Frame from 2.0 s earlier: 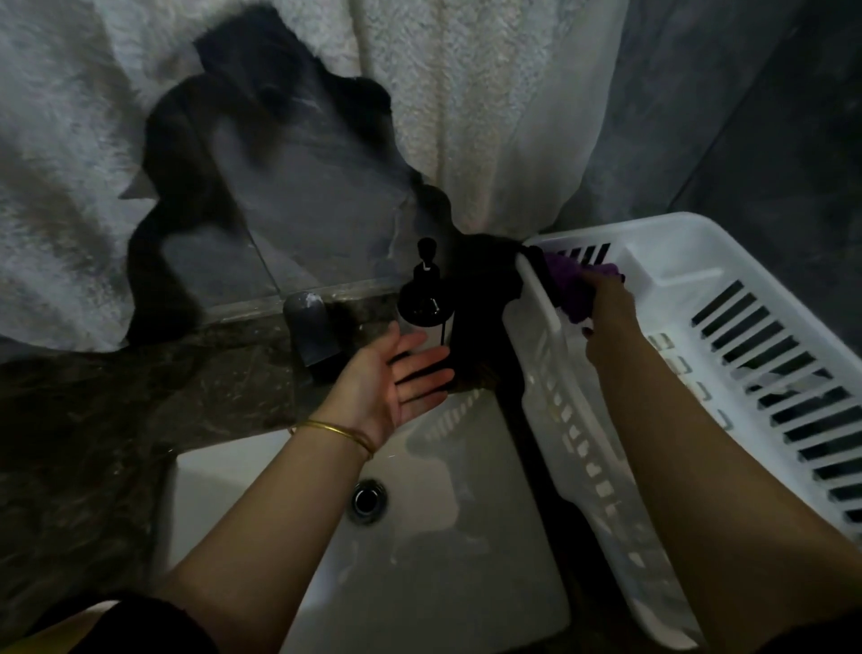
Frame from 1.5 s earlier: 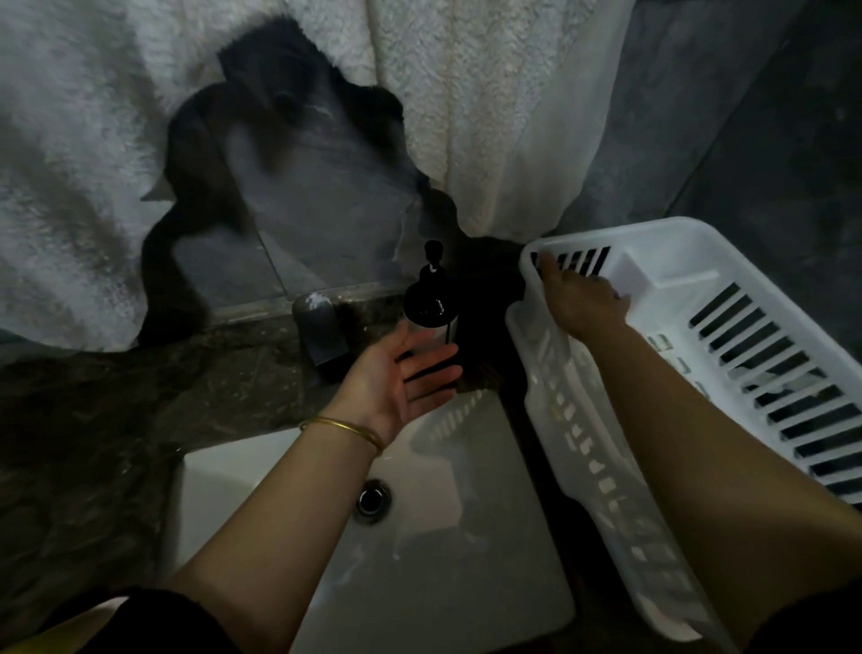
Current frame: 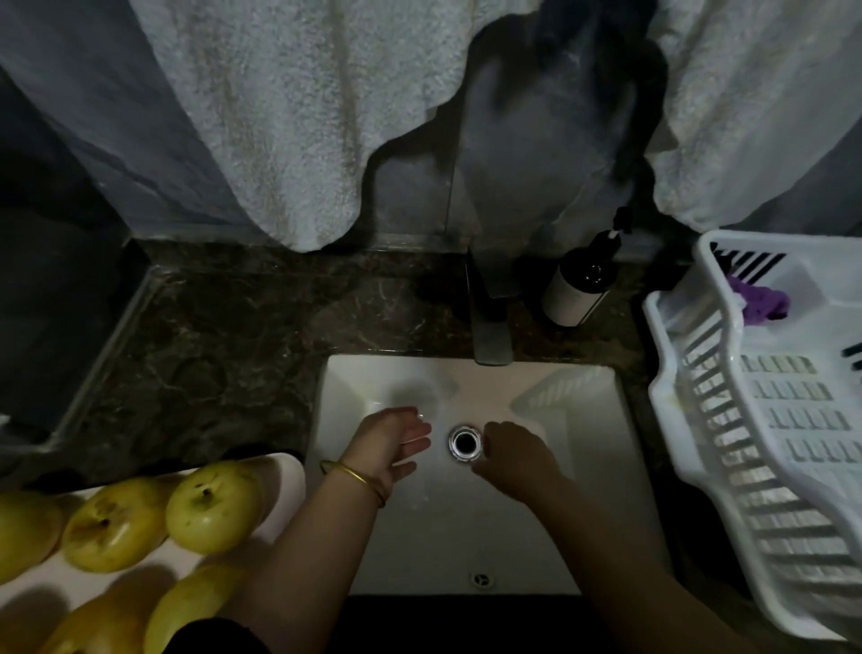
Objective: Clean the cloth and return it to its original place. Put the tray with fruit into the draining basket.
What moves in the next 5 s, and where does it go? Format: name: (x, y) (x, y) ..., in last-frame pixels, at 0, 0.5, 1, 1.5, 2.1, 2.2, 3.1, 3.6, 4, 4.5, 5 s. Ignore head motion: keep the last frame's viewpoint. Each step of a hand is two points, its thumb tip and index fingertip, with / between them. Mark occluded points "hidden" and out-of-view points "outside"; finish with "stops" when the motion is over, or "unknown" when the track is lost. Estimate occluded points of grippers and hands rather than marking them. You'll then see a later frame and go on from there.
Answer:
left hand: (419, 418)/(427, 412) (415, 410)/(422, 403) (391, 391)/(402, 391) (381, 390)/(396, 389) (396, 386)/(406, 386) (396, 388)/(407, 389) (329, 432)/(339, 411) (9, 555)/(33, 533) outside (47, 551)/outside (66, 560)/(18, 498)
right hand: (476, 462)/(483, 453) (444, 483)/(442, 446) (392, 445)/(390, 387) (386, 438)/(385, 381) (406, 439)/(399, 381) (422, 450)/(405, 387) (360, 505)/(358, 483) (286, 536)/(313, 531) (289, 525)/(314, 538) (262, 473)/(279, 436) (186, 548)/(211, 447)

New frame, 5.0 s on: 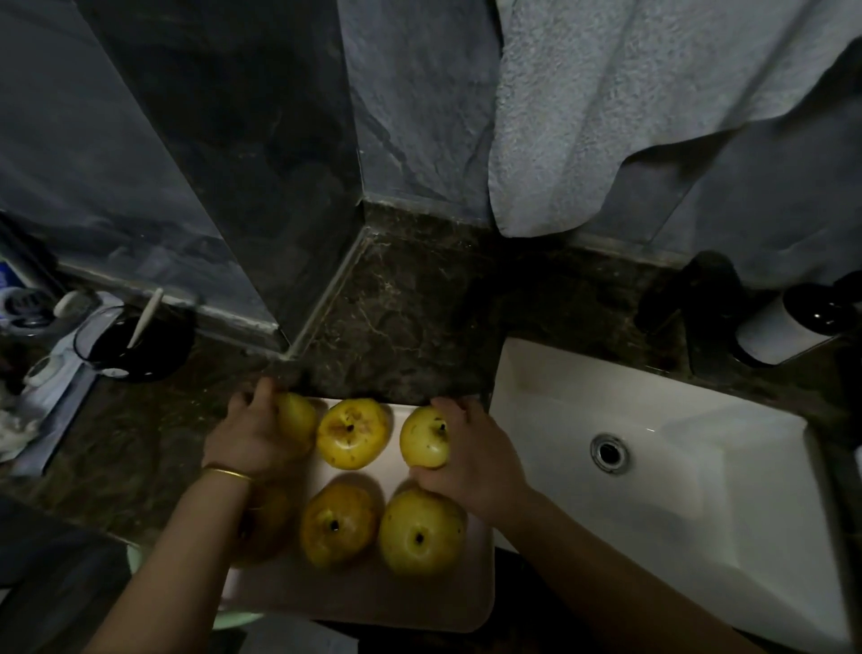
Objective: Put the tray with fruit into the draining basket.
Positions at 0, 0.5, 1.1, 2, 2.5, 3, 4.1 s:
pale pink tray: (357, 506) (357, 506) (357, 506) (354, 509) (359, 506) (365, 504) (484, 463)
small yellow pear: (291, 421) (265, 428) (265, 428) (276, 429) (287, 419) (297, 409) (417, 353)
spotted golden pear: (354, 433) (368, 429) (368, 435) (359, 434) (364, 431) (369, 429) (490, 380)
yellow-green pear: (428, 438) (431, 439) (435, 443) (441, 441) (446, 437) (450, 432) (575, 392)
bruised brownish pear: (263, 521) (263, 521) (263, 521) (247, 522) (255, 518) (263, 513) (391, 458)
brownish yellow pear: (338, 523) (338, 523) (338, 523) (342, 524) (348, 521) (354, 518) (477, 469)
large yellow-green pear: (420, 533) (420, 533) (420, 533) (426, 531) (432, 528) (438, 524) (574, 486)
left hand: (313, 448)/(282, 390) (391, 428)/(374, 376) (350, 409)/(354, 392) unknown
right hand: (408, 468)/(430, 390) (407, 472)/(433, 394) (499, 426)/(496, 422) (479, 467)/(486, 495) unknown

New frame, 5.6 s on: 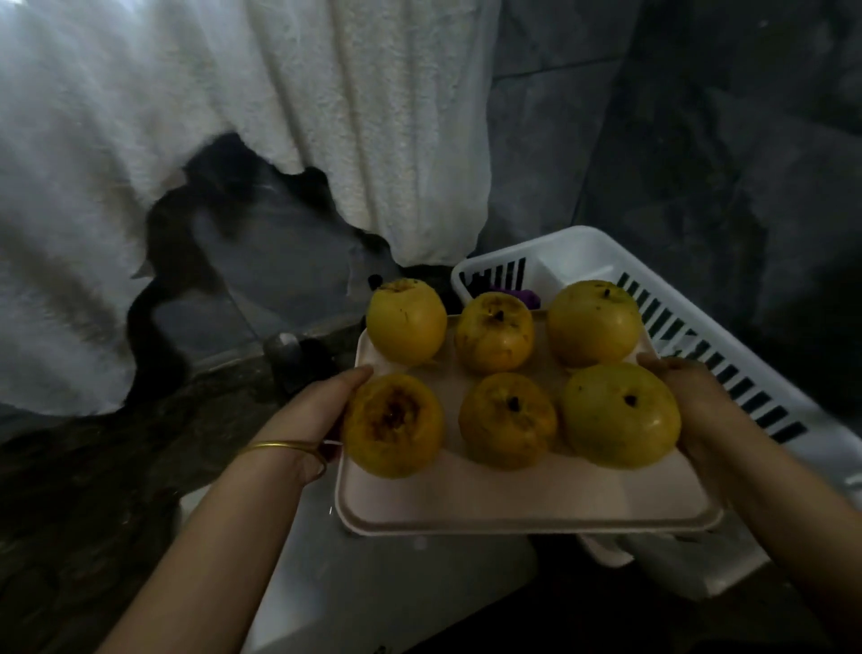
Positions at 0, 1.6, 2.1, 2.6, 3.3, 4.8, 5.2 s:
pale pink tray: (519, 425) (614, 407) hidden hidden hidden (610, 428) (610, 428)
small yellow pear: (407, 321) (577, 276) hidden hidden hidden (598, 324) (599, 324)
spotted golden pear: (494, 333) (641, 323) hidden hidden hidden (642, 368) (643, 368)
yellow-green pear: (594, 324) (738, 365) hidden hidden hidden (710, 416) (709, 414)
bruised brownish pear: (393, 425) (516, 335) hidden hidden hidden (545, 354) (547, 355)
brownish yellow pear: (508, 419) (595, 392) hidden hidden hidden (584, 408) (584, 407)
large yellow-green pear: (620, 414) (697, 436) hidden hidden hidden (651, 456) (650, 455)
left hand: (374, 360)/(382, 393) (543, 283)/(534, 290) unknown
right hand: (634, 355)/(624, 375) (737, 429)/(725, 433) unknown

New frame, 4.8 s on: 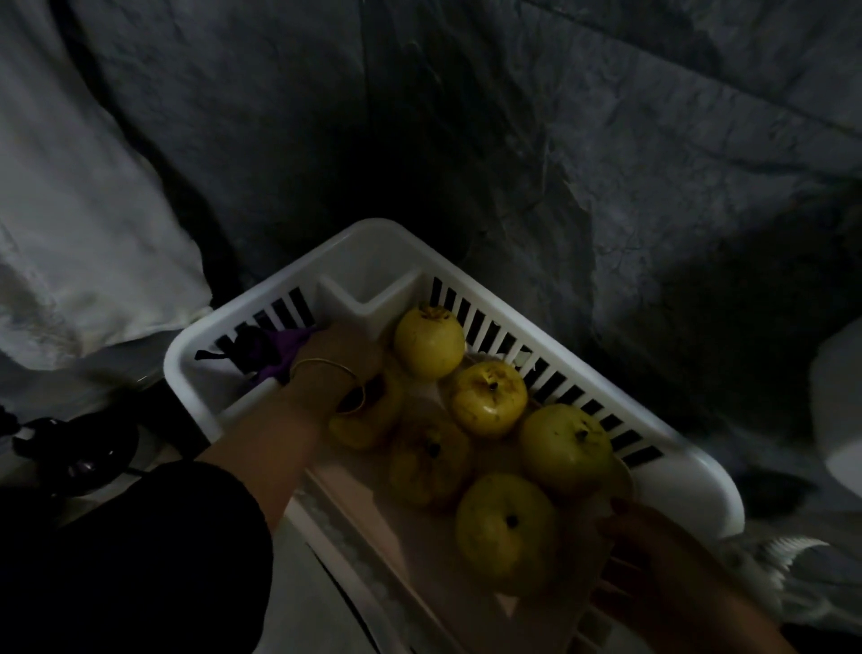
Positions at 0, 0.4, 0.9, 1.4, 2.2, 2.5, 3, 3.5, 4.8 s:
bruised brownish pear: (366, 409) (368, 410) hidden hidden (334, 442) (322, 449) (322, 449) hidden (329, 436)
brownish yellow pear: (430, 463) (428, 464) (417, 459) (413, 467) (395, 477) stops
large yellow-green pear: (508, 531) (506, 533) (493, 529) (493, 548) (449, 583) (438, 584) stops
left hand: (370, 347)/(355, 348) (360, 337)/(341, 344) (386, 360)/(367, 362) (383, 373)/(374, 388) (310, 529)/(300, 531) (259, 532)/(253, 463) (328, 505)/(267, 416) (333, 537)/(290, 427) (325, 499)/(285, 396)
right hand: (579, 519)/(583, 503) (574, 520)/(578, 503) (571, 507)/(557, 494) (553, 557)/(551, 479) (423, 589)/(461, 482) (339, 476)/(358, 404) (253, 373)/(269, 360) (158, 414)/(222, 366) (281, 409)/(303, 424)

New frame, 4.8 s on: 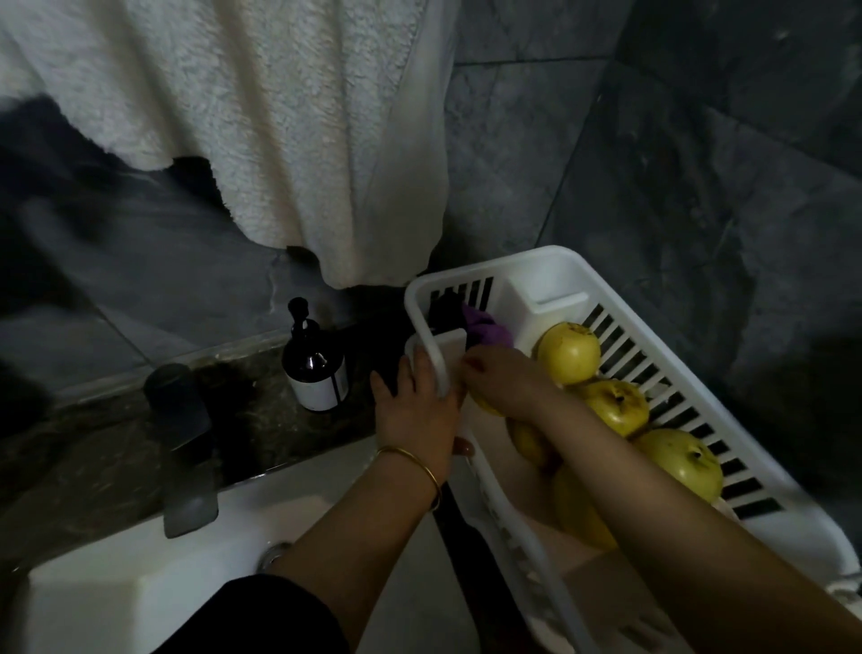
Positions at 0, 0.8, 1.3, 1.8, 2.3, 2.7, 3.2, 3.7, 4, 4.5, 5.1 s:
small yellow pear: (567, 353) (567, 353) (567, 353) (567, 353) (567, 353) (567, 353) (567, 353) (567, 353) (558, 353) (544, 351) (555, 356)
spotted golden pear: (613, 407) (613, 407) (613, 407) (613, 407) (589, 406) (584, 408) (589, 414) (593, 420) stops
bruised brownish pear: (488, 396) (507, 376) (502, 383) (502, 383) (502, 383) (502, 383) (502, 383) (488, 374) (498, 379) stops
brownish yellow pear: (533, 442) (533, 442) (533, 442) (514, 439) (519, 447) stops
left hand: (470, 444)/(461, 357) (469, 435)/(449, 342) (471, 434)/(467, 365) (471, 428)/(467, 367) (468, 422)/(467, 364) (466, 420)/(467, 365) (466, 423)/(464, 367) (466, 420)/(465, 365) stops
right hand: (458, 365)/(464, 384) (443, 370)/(448, 376) (530, 389)/(545, 373) (506, 463)/(516, 394) (558, 383)/(585, 370) (570, 423)/(573, 373) (516, 373)/(531, 359) (478, 370)/(509, 349) (533, 321)/(557, 317) (538, 363)/(543, 323) (543, 386)/(547, 350)

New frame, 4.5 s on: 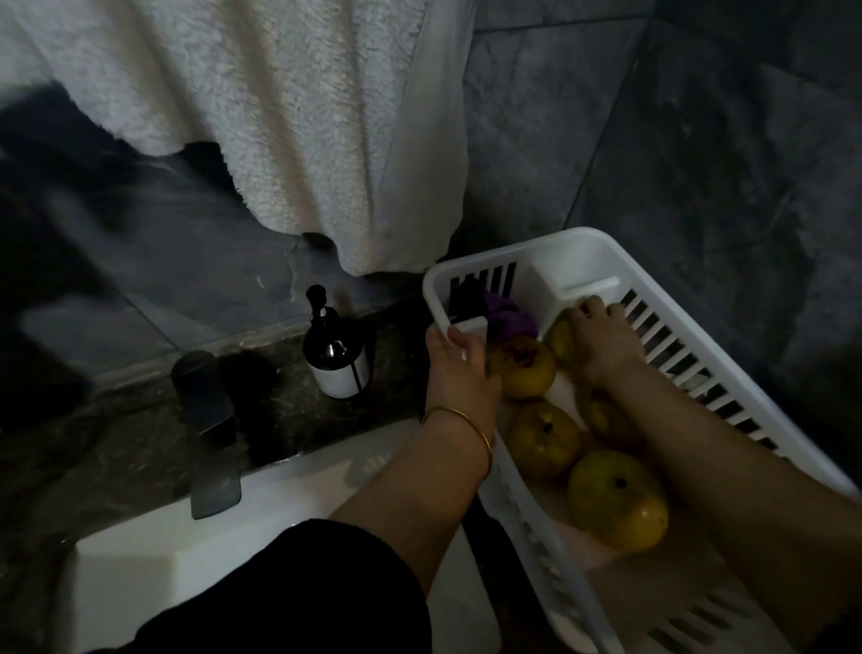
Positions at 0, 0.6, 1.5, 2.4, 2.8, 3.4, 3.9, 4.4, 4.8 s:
spotted golden pear: (613, 414) (613, 414) (613, 414) (613, 414) (613, 414) (617, 410) (636, 410) (658, 411) (658, 411)
yellow-green pear: (725, 469) (725, 469) (725, 469) (712, 515) (703, 523) stops
brownish yellow pear: (543, 440) (543, 440) (543, 440) (543, 440) (543, 440) (543, 440) (543, 440) (543, 441) (565, 438)
large yellow-green pear: (617, 499) (617, 499) (612, 551) stops
right hand: (564, 352)/(570, 310) (569, 376)/(574, 338) (575, 570)/(591, 465) (680, 538)/(676, 428) (646, 484)/(669, 427) (598, 414)/(606, 385) (562, 391)/(576, 342) (528, 448)/(521, 400) (545, 442)/(554, 404)

